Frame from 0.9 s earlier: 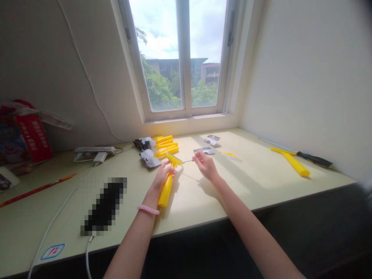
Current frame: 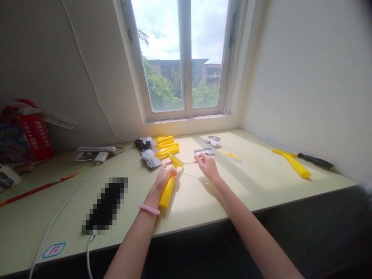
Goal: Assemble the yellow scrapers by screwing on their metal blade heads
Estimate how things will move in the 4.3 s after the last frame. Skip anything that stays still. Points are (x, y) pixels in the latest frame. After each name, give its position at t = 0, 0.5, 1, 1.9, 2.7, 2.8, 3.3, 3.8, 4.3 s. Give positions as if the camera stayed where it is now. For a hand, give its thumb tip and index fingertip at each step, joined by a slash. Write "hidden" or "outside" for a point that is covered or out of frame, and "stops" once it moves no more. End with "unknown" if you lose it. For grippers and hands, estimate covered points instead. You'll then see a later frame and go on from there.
small screwdriver: (194, 162) (193, 162) (202, 161) (204, 164) (204, 164) (204, 164) (204, 164) (204, 164) (201, 162)
right hand: (195, 157)/(196, 161) (196, 159)/(195, 161) (205, 162)/(202, 164) (187, 163)/(184, 164) (180, 160)/(180, 161) (181, 161)/(181, 161) (181, 161)/(182, 161) (180, 162)/(180, 162) (203, 163)/(207, 163)

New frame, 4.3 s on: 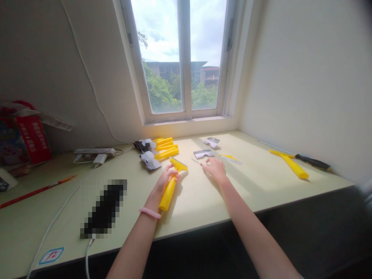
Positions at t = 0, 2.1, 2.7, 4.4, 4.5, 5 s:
small screwdriver: (201, 164) (194, 161) stops
right hand: (202, 165)/(206, 165) (198, 155)/(200, 161) stops

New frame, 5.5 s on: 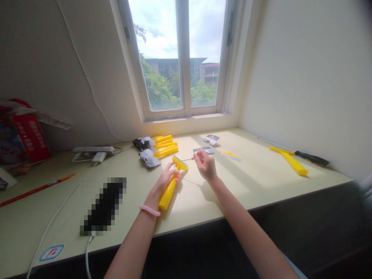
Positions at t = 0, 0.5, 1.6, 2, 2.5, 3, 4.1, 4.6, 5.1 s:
yellow scraper: (170, 187) (170, 184) (167, 178) (162, 167) (163, 163) (203, 175) (167, 156) (169, 153) (169, 153)
yellow scraper: (291, 160) (291, 160) (291, 160) (291, 160) (291, 160) (291, 160) (291, 160) (291, 160) (282, 160)
small screwdriver: (191, 159) (199, 149) (194, 159) stops
printed cardboard blade sleeve: (203, 150) (203, 150) (203, 150) (201, 158) (180, 170) (186, 160) (154, 163) (154, 158) (152, 154)
left hand: (181, 172)/(180, 163) (179, 170)/(178, 161) (170, 163)/(166, 153) (154, 160)/(158, 153) (164, 158)/(165, 153) unknown
right hand: (195, 156)/(196, 158) (203, 150)/(200, 149) (206, 152)/(212, 145) (206, 161)/(202, 158) (188, 173)/(185, 170) (194, 162)/(189, 159) (210, 157)/(205, 155) (229, 154)/(226, 153) (281, 163)/(279, 158)

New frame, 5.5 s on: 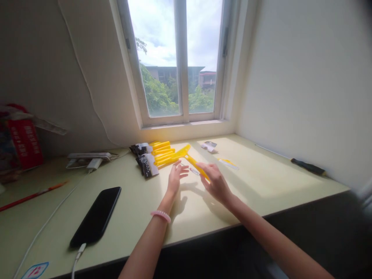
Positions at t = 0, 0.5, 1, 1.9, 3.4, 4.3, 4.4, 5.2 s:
yellow scraper: (196, 166) (171, 195) (173, 195) (175, 195) (175, 200) (174, 203) (174, 203) (176, 210)
metal scraper blade: (232, 166) (229, 164) (225, 163) (195, 155) (177, 168) (186, 162) (190, 159) (183, 167)
left hand: (179, 165)/(182, 163) (169, 167)/(170, 169) (173, 169)/(176, 171) (176, 171)/(178, 172) (180, 171)/(183, 175) (177, 169)/(178, 177) (177, 169)/(179, 177) (187, 176)/(188, 182)
right hand: (205, 174)/(196, 164) (226, 162)/(227, 160) (231, 164)/(232, 167) (193, 164)/(195, 164) (184, 171)/(181, 169) (190, 167)/(190, 162) (192, 165)/(191, 160) (184, 170)/(186, 172)

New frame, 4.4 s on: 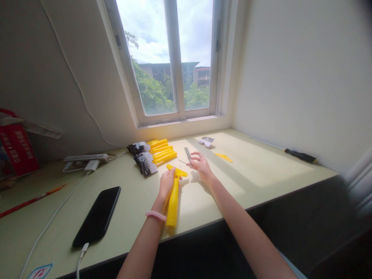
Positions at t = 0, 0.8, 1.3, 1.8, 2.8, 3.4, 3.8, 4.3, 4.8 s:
yellow scraper: (173, 198) (176, 204) (178, 201) (174, 202) (178, 198) (181, 198) (182, 198) (190, 195) (190, 193)
metal scraper blade: (188, 154) (181, 163) (178, 168) (175, 167) (174, 167) (177, 166) stops
left hand: (176, 166)/(178, 173) (186, 171)/(187, 177) (187, 174)/(186, 174) (176, 167)/(179, 173) (164, 167)/(166, 171) (170, 165)/(171, 167) stops
right hand: (190, 161)/(189, 156) (183, 166)/(185, 168) (181, 171)/(182, 170) (179, 170)/(182, 173) (182, 169)/(182, 170) (184, 168)/(187, 170) (184, 168)/(187, 170) (186, 165)/(189, 169) (212, 154)/(210, 153)

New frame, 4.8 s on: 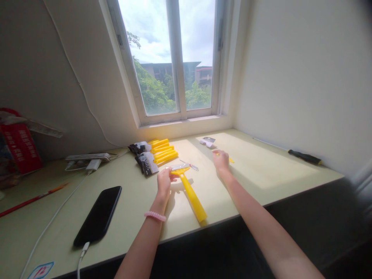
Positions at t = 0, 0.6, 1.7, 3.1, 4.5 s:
yellow scraper: (191, 194) (190, 194) (190, 199) (190, 198) (175, 202)
yellow plastic clamp plate: (230, 160) (210, 152) (177, 171) (176, 172) (179, 173)
left hand: (171, 168)/(174, 170) (172, 168)/(174, 170) (172, 170)/(175, 170) (165, 163)/(175, 169) (183, 170)/(184, 181)
right hand: (214, 155)/(211, 153) (214, 153)/(211, 155) (183, 169)/(182, 168) (183, 168)/(181, 167) (184, 170)/(187, 174)

